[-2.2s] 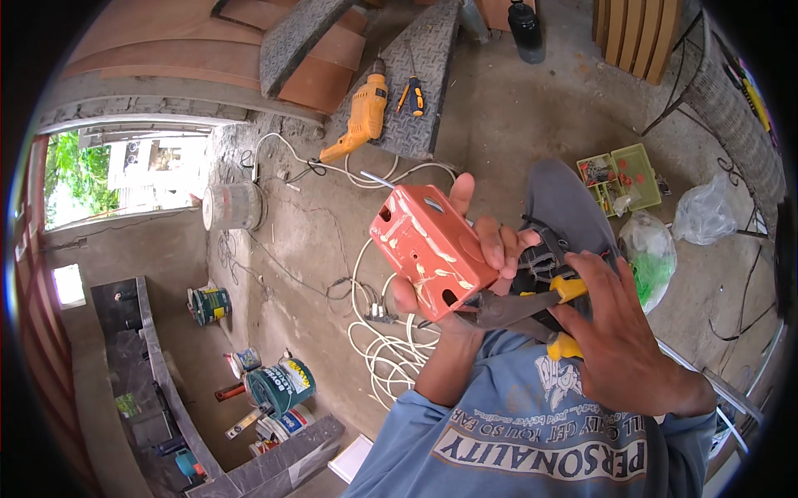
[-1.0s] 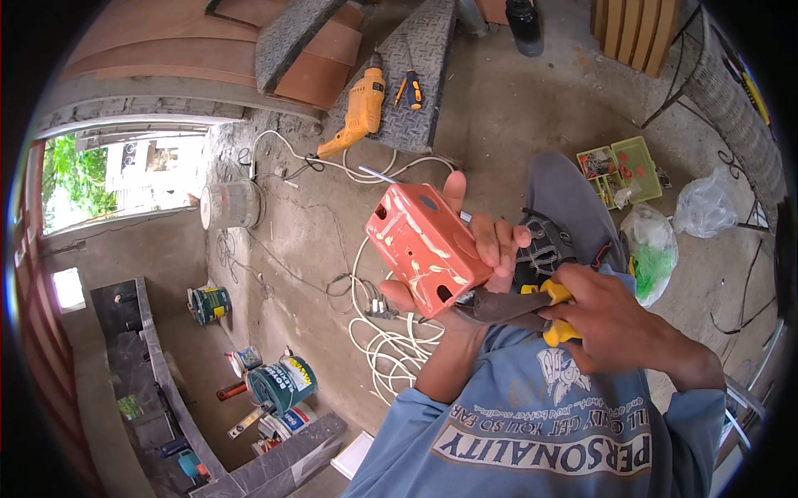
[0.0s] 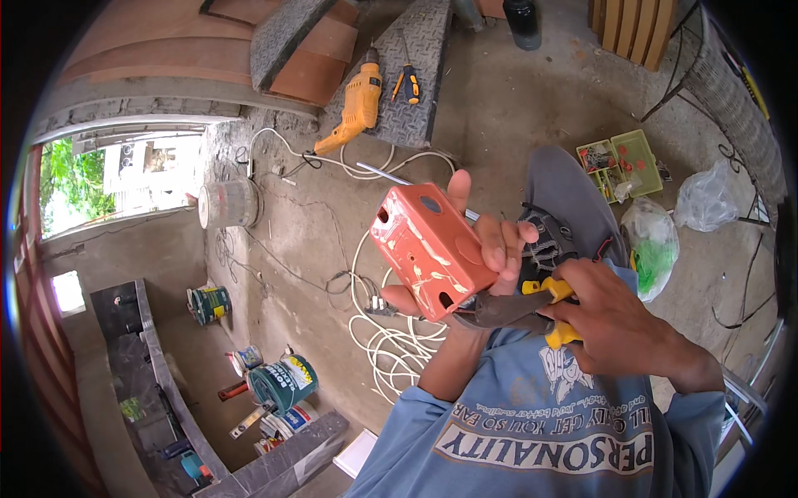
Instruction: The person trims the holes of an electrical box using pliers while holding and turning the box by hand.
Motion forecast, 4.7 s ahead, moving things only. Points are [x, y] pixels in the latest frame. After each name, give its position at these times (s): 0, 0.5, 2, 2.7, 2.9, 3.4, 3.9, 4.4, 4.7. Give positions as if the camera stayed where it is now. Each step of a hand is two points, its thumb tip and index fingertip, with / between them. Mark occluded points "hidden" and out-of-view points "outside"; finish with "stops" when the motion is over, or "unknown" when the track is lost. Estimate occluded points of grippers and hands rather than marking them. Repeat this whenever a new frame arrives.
orange plastic electrical box: [430, 249] [429, 250] [403, 232] [445, 226] [452, 229] [468, 244] [454, 232] [453, 219] [419, 234]
yellow-handled pliers: [531, 310] [528, 303] [542, 263] [471, 255] [477, 272] [517, 156] [474, 254] [483, 254] [551, 216]
left hand: [369, 299]/[458, 171] [373, 291]/[458, 177] [365, 254]/[412, 189] [416, 235]/[453, 205] [419, 235]/[459, 209] [428, 239]/[477, 221] [431, 236]/[467, 213] [433, 221]/[465, 200] [385, 236]/[430, 200]
right hand: [568, 338]/[549, 310] [570, 329]/[552, 305] [555, 326]/[535, 325] [496, 245]/[484, 230] [496, 252]/[491, 235] [509, 186]/[515, 179] [508, 252]/[496, 234] [514, 241]/[511, 228] [562, 251]/[565, 216]

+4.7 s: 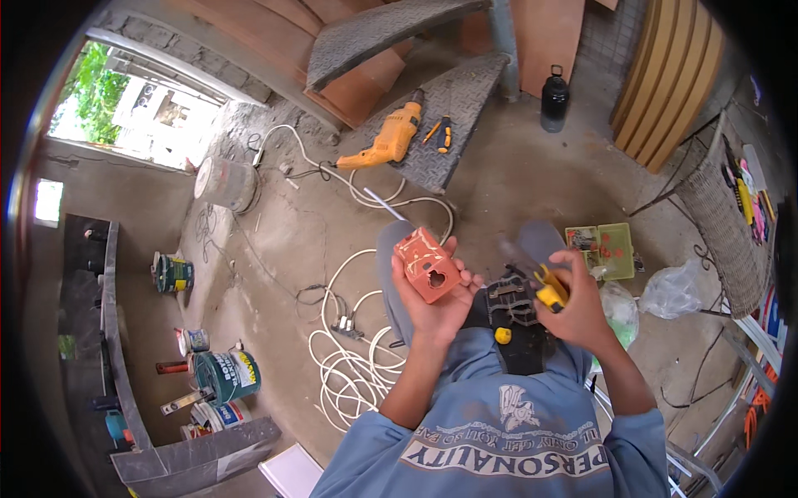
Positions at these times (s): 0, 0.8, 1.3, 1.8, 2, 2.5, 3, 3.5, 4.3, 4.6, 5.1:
orange plastic electrical box: [426, 264] [394, 277] [392, 280] [393, 283] [380, 282] [411, 294] [391, 291] [402, 261] [429, 267] [427, 271] [419, 273]
yellow-handled pliers: [539, 276] [490, 332] [488, 331] [486, 336] [509, 323] [508, 254] [575, 221] [564, 315] [495, 357] stops
left hand: [395, 258]/[444, 238] [357, 316]/[397, 217] [364, 333]/[386, 222] [379, 341]/[378, 223] [369, 330]/[368, 227] [410, 351]/[396, 241] [371, 329]/[381, 249] [356, 266]/[421, 229] [370, 269]/[462, 232] [365, 280]/[462, 234] [354, 292]/[448, 232]
right hand: [541, 307]/[551, 279] [511, 374]/[495, 339] [506, 373]/[492, 337] [483, 376]/[481, 352] [505, 370]/[486, 370] [471, 305]/[473, 297] [531, 239]/[537, 238] [546, 330]/[557, 316] [518, 413]/[486, 384] [517, 418]/[482, 389] [507, 417]/[479, 395]

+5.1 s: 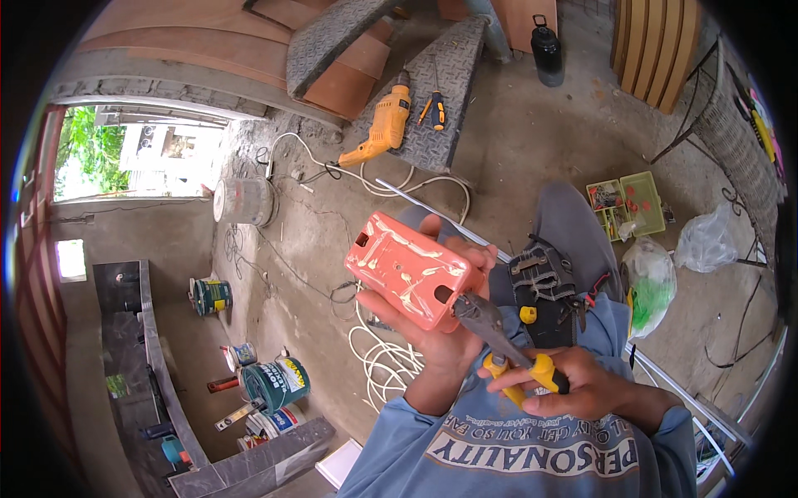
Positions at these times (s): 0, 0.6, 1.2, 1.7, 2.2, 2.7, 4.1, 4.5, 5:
orange plastic electrical box: [411, 270] [413, 275] [415, 279] [420, 281] [419, 284] [420, 283] [491, 331] [448, 280] [419, 269]
yellow-handled pliers: [510, 350] [507, 354] [505, 356] [509, 359] [506, 359] [503, 359] [553, 266] [532, 233] [533, 243]
left hand: [350, 300]/[436, 222] [357, 305]/[441, 233] [354, 315]/[441, 232] [361, 314]/[450, 237] [362, 315]/[443, 239] [363, 311]/[447, 239] [431, 293]/[478, 238] [444, 330]/[461, 239] [389, 299]/[427, 242]
right hand: [524, 409]/[496, 387] [519, 398]/[496, 390] [517, 407]/[488, 388] [518, 403]/[496, 397] [518, 400]/[491, 391] [516, 399]/[488, 385] [536, 351]/[511, 296] [474, 325]/[489, 256] [507, 298]/[517, 277]

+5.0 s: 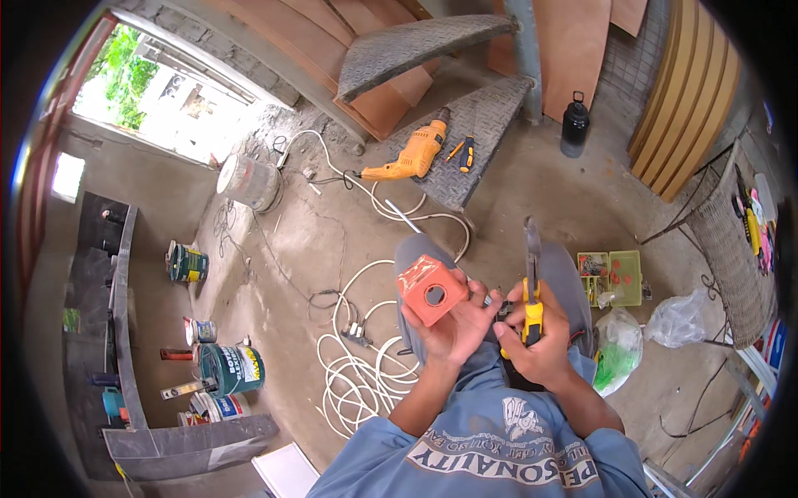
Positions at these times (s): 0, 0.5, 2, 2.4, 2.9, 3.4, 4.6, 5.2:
yellow-handled pliers: [532, 289] [544, 321] [504, 366] [505, 367] [507, 366] [506, 356] [500, 355] [566, 371]
left hand: [396, 310]/[444, 268] [400, 285]/[451, 259] [423, 297]/[466, 264] [425, 295]/[462, 264] [435, 306]/[466, 268] [426, 299]/[458, 264] [425, 321]/[447, 266] [406, 302]/[461, 258]
right hand: [500, 331]/[512, 314] [518, 337]/[523, 329] [528, 416]/[510, 366] [536, 411]/[517, 369] [539, 406]/[513, 368] [528, 394]/[515, 360] [502, 380]/[508, 334] [532, 406]/[555, 385]

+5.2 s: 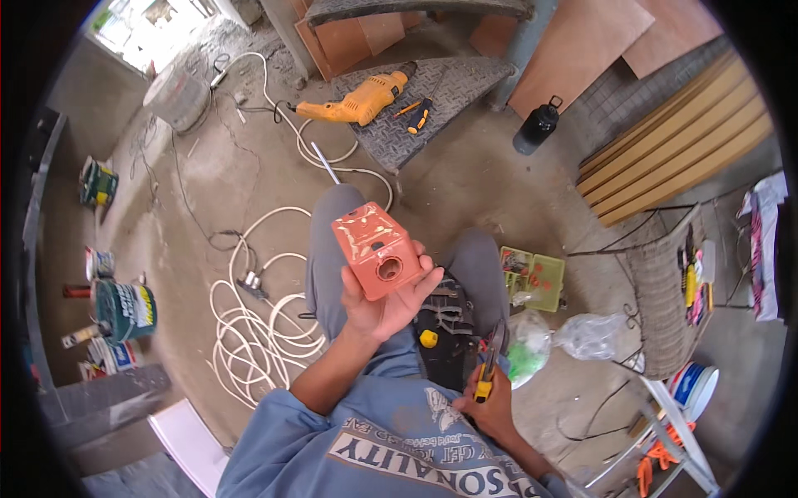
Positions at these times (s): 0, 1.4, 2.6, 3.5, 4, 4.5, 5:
orange plastic electrical box: [377, 250] [402, 274] [384, 297] [374, 318] [358, 299] stops
yellow-handled pliers: [487, 369] [445, 377] [424, 380] [416, 393] [408, 381] stops
left hand: [327, 271]/[402, 230] [380, 320]/[432, 258] [367, 356]/[425, 296] [379, 368]/[404, 303] [360, 342]/[383, 272] [342, 353]/[379, 278] [353, 354]/[383, 274]
right hand: [449, 400]/[473, 380] [450, 426]/[424, 389] [434, 417]/[403, 399] [414, 423]/[396, 411] [409, 417]/[408, 409] [421, 430]/[397, 389] [423, 425]/[396, 383]

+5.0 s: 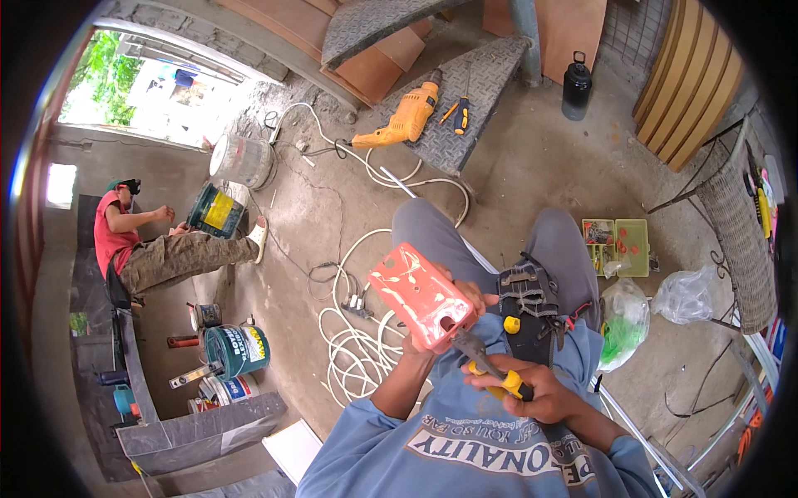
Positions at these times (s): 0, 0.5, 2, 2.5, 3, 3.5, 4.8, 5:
orange plastic electrical box: [423, 296] [423, 307] [374, 269] [383, 275] [399, 274] [405, 280] [410, 290] [408, 293]
yellow-handled pliers: [490, 369] [491, 374] [568, 322] [478, 330] [484, 335] [492, 342] [487, 345] [488, 348]
left hand: [427, 343]/[447, 268] [450, 344]/[447, 279] [351, 313]/[389, 238] [377, 288]/[402, 241] [401, 285]/[421, 239] [409, 279]/[431, 247] [414, 291]/[433, 258] [408, 286]/[430, 259]
right hand: [501, 406]/[477, 369] [497, 404]/[479, 393] [538, 345]/[544, 330] [521, 377]/[490, 339] [527, 383]/[502, 341] [533, 376]/[508, 345] [528, 380]/[501, 347] [529, 383]/[503, 350]

